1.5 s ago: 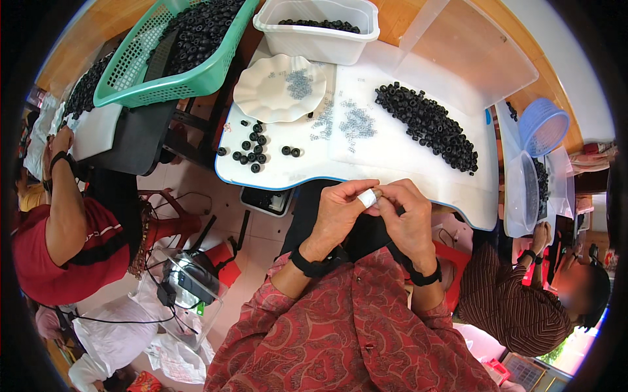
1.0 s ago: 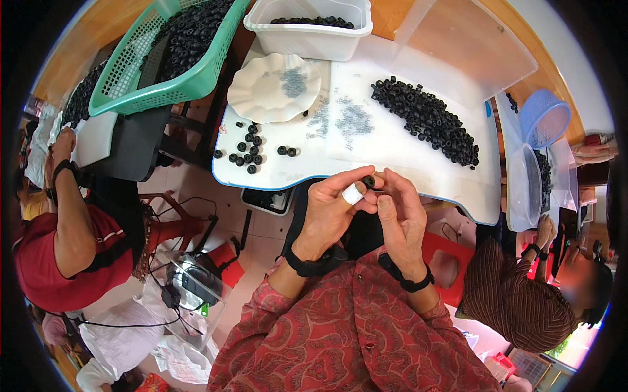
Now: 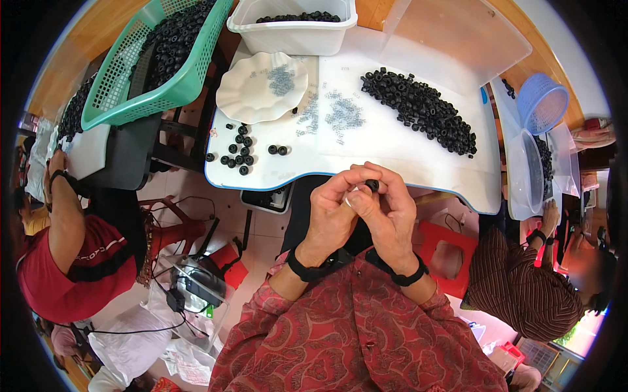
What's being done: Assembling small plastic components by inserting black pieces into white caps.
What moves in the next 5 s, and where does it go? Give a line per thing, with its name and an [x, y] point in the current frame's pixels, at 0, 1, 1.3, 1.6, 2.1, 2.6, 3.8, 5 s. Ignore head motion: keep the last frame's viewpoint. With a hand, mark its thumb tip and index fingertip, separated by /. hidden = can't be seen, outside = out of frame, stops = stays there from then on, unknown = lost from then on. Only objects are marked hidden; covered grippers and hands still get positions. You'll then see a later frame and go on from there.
small round black plastic cap: [371, 185] [362, 180] [367, 178] [372, 176] [374, 173] [377, 170] hidden [375, 169]
left hand: [369, 193]/[375, 173] [361, 188]/[370, 171] [363, 178]/[370, 168] [368, 177]/[375, 167] [370, 176]/[373, 165] [376, 175]/[377, 162] [374, 172]/[381, 159] [369, 178]/[374, 159]
right hand: [355, 198]/[369, 166] [350, 193]/[365, 160] [375, 186]/[377, 171] [386, 181]/[385, 171] [381, 183]/[381, 168] [392, 171]/[388, 166] [382, 169]/[377, 164] [383, 172]/[378, 165]

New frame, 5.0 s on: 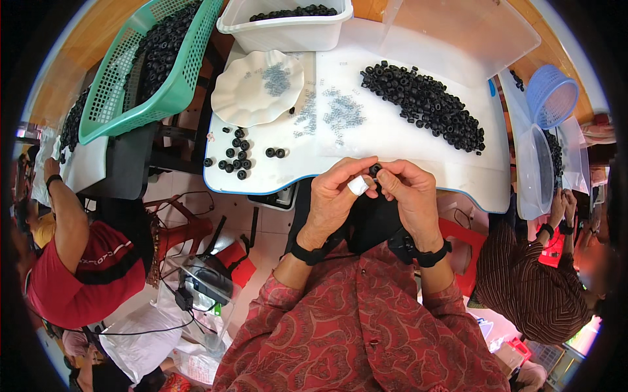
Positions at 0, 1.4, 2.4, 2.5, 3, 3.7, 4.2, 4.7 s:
small round black plastic cap: [375, 171] [376, 183] [373, 191] [374, 194] [373, 193] [370, 175] [370, 181] [366, 182]
left hand: [369, 181]/[374, 161] [367, 194]/[371, 172] [372, 201]/[375, 181] [374, 204]/[374, 183] [375, 203]/[371, 183] [372, 189]/[370, 167] stops
right hand: [383, 174]/[378, 166] [384, 187]/[379, 175] [377, 205]/[375, 185] [378, 207]/[375, 189] [381, 202]/[373, 188] [380, 183]/[374, 167] [384, 186]/[378, 177] [381, 193]/[375, 184]

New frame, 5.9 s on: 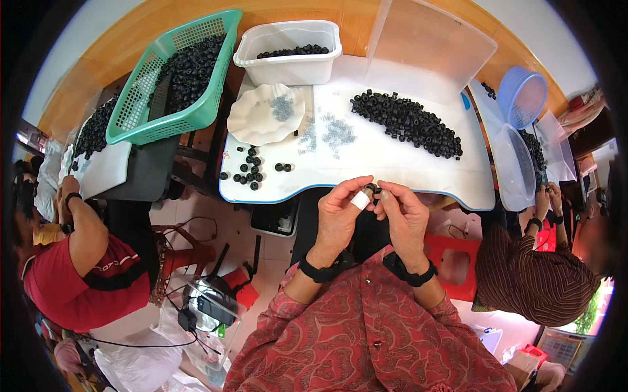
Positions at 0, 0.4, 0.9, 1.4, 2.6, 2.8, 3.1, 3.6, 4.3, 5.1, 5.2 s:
small round black plastic cap: [370, 187] [367, 187] [365, 191] [363, 193] [358, 196] stops
small black plastic insert: [378, 190] [376, 191] [376, 196] [371, 199] [373, 197] [371, 198] [368, 199] [366, 201] hidden hidden hidden
left hand: [367, 194]/[369, 178] [362, 194]/[365, 178] [356, 196]/[361, 179] [355, 199]/[359, 182] [348, 200]/[356, 185] [349, 200]/[356, 187] [350, 200]/[357, 186] [351, 200]/[358, 187] stops
right hand: [385, 195]/[380, 183] [382, 198]/[378, 186] [383, 201]/[377, 192] [377, 204]/[373, 195] [378, 203]/[376, 192] [378, 204]/[375, 193] [376, 201]/[374, 194] [373, 201]/[372, 195] [371, 203]/[369, 194] [369, 206]/[369, 199] [369, 206]/[369, 200]

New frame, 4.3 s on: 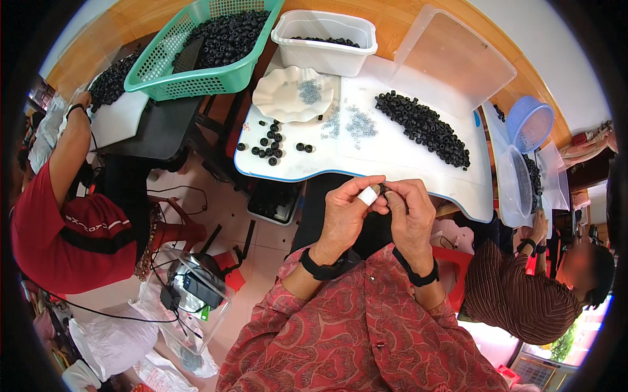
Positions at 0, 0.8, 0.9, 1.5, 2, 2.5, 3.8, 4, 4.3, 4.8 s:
small round black plastic cap: [382, 188] [379, 188] [379, 188] [382, 196] [379, 201] [381, 196] [393, 191] [393, 189] [384, 190] [384, 182]
left hand: [375, 190]/[381, 176] [373, 190]/[380, 180] [372, 190]/[380, 180] [375, 192]/[384, 188] [373, 194]/[378, 177] [375, 191]/[379, 182] [394, 213]/[395, 174] [388, 206]/[389, 173] [376, 193]/[382, 174] [375, 191]/[383, 175]
right hand: [392, 192]/[393, 183] [391, 195]/[393, 188] [391, 195]/[393, 188] [388, 205]/[392, 197] [381, 208]/[384, 185] [382, 207]/[386, 188] [394, 203]/[400, 180] [395, 199]/[401, 174] [386, 201]/[391, 177] [392, 190]/[396, 174]

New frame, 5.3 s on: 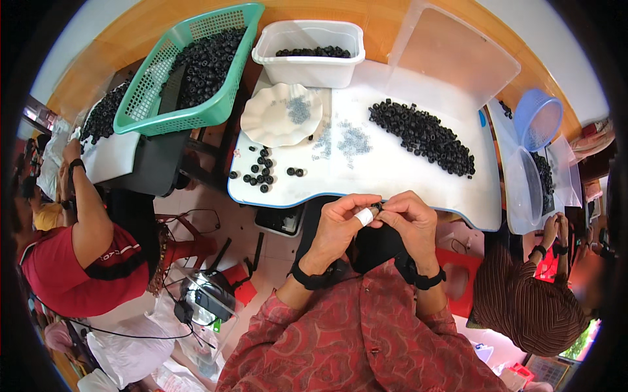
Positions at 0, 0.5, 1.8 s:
left hand: [370, 210]/[377, 197] [344, 133]/[348, 125] [322, 138]/[327, 131]
right hand: [385, 212]/[387, 209] [391, 183]/[394, 183] [390, 183]/[394, 183]

